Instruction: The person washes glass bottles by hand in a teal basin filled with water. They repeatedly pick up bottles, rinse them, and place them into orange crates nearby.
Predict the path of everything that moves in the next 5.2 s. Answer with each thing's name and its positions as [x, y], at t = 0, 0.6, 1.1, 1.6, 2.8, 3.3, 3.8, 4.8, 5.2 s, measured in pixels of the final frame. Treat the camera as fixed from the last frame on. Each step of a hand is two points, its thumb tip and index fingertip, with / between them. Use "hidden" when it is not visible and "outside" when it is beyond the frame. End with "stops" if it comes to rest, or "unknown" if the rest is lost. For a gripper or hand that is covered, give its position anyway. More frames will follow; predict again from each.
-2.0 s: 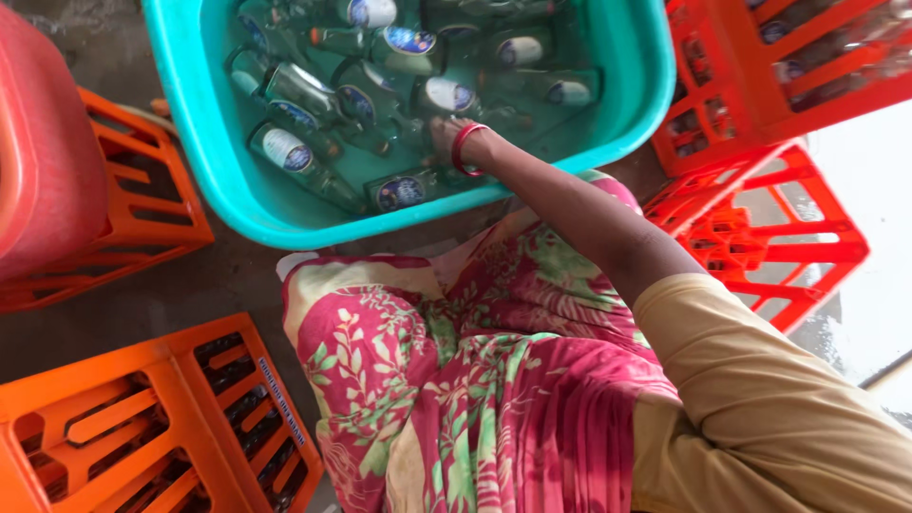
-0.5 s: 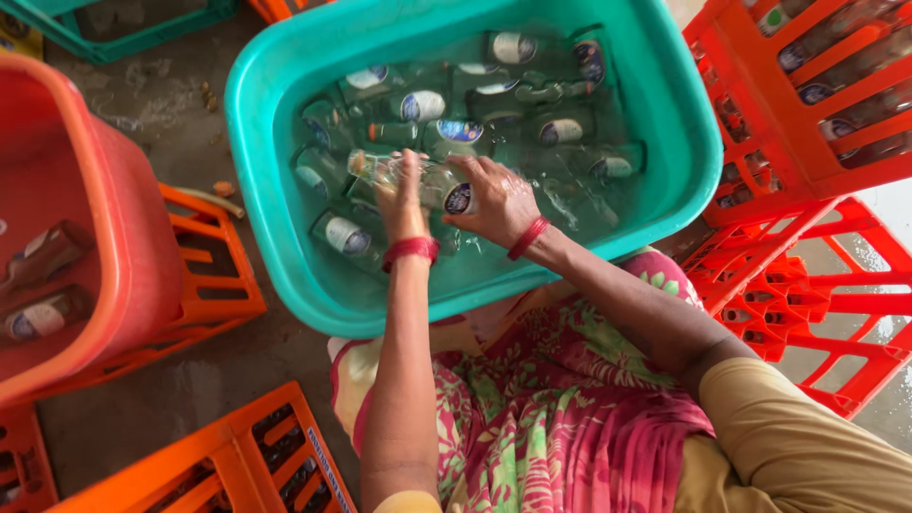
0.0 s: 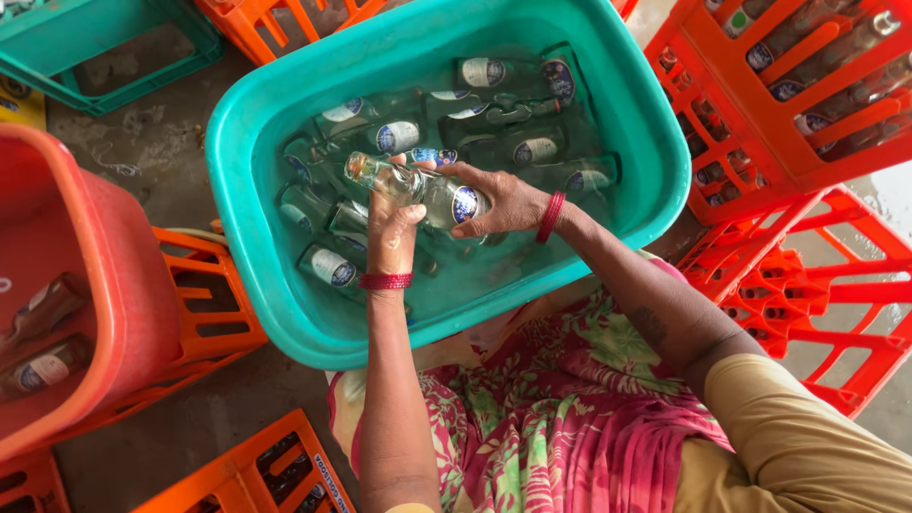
clear glass bottle with blue and white label: [425, 192] [431, 188] [432, 156] [447, 155] [481, 109] [451, 119] [497, 109] [496, 126] [496, 126]
left hand: [418, 210]/[401, 153] [412, 179]/[382, 139] [398, 178]/[379, 136] [452, 170]/[397, 147] [440, 137]/[421, 109] [425, 139]/[392, 111] [426, 142]/[377, 108] [433, 169]/[387, 135] [436, 170]/[389, 134]
right hand: [456, 235]/[437, 173] [466, 171]/[461, 161] [500, 136]/[490, 115] [494, 141]/[496, 112] [544, 104]/[545, 102] unknown

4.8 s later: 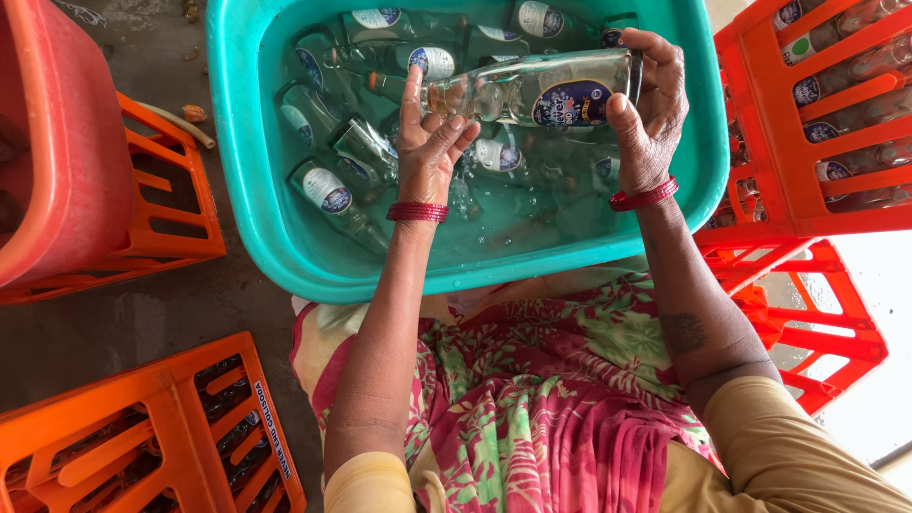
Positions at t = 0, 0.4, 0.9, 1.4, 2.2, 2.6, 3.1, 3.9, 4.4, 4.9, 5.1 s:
clear glass bottle with blue and white label: [539, 91] [539, 91] [539, 91] [537, 101] [504, 204] [509, 207] [508, 207] [492, 223] stops
left hand: [458, 120]/[414, 68] [460, 121]/[416, 67] [461, 119]/[417, 65] [446, 117]/[445, 87] [455, 221]/[449, 190] [455, 220]/[453, 191] [449, 214]/[453, 190] [428, 222]/[444, 208] [415, 236]/[439, 208] [431, 245]/[440, 213] [434, 247]/[441, 220]
right hand: [614, 108]/[632, 42] [616, 108]/[631, 44] [614, 107]/[630, 40] [600, 118]/[608, 54] [530, 215]/[507, 182] [542, 215]/[514, 179] [535, 213]/[504, 178] [534, 227]/[519, 207] [534, 245]/[510, 211] stops

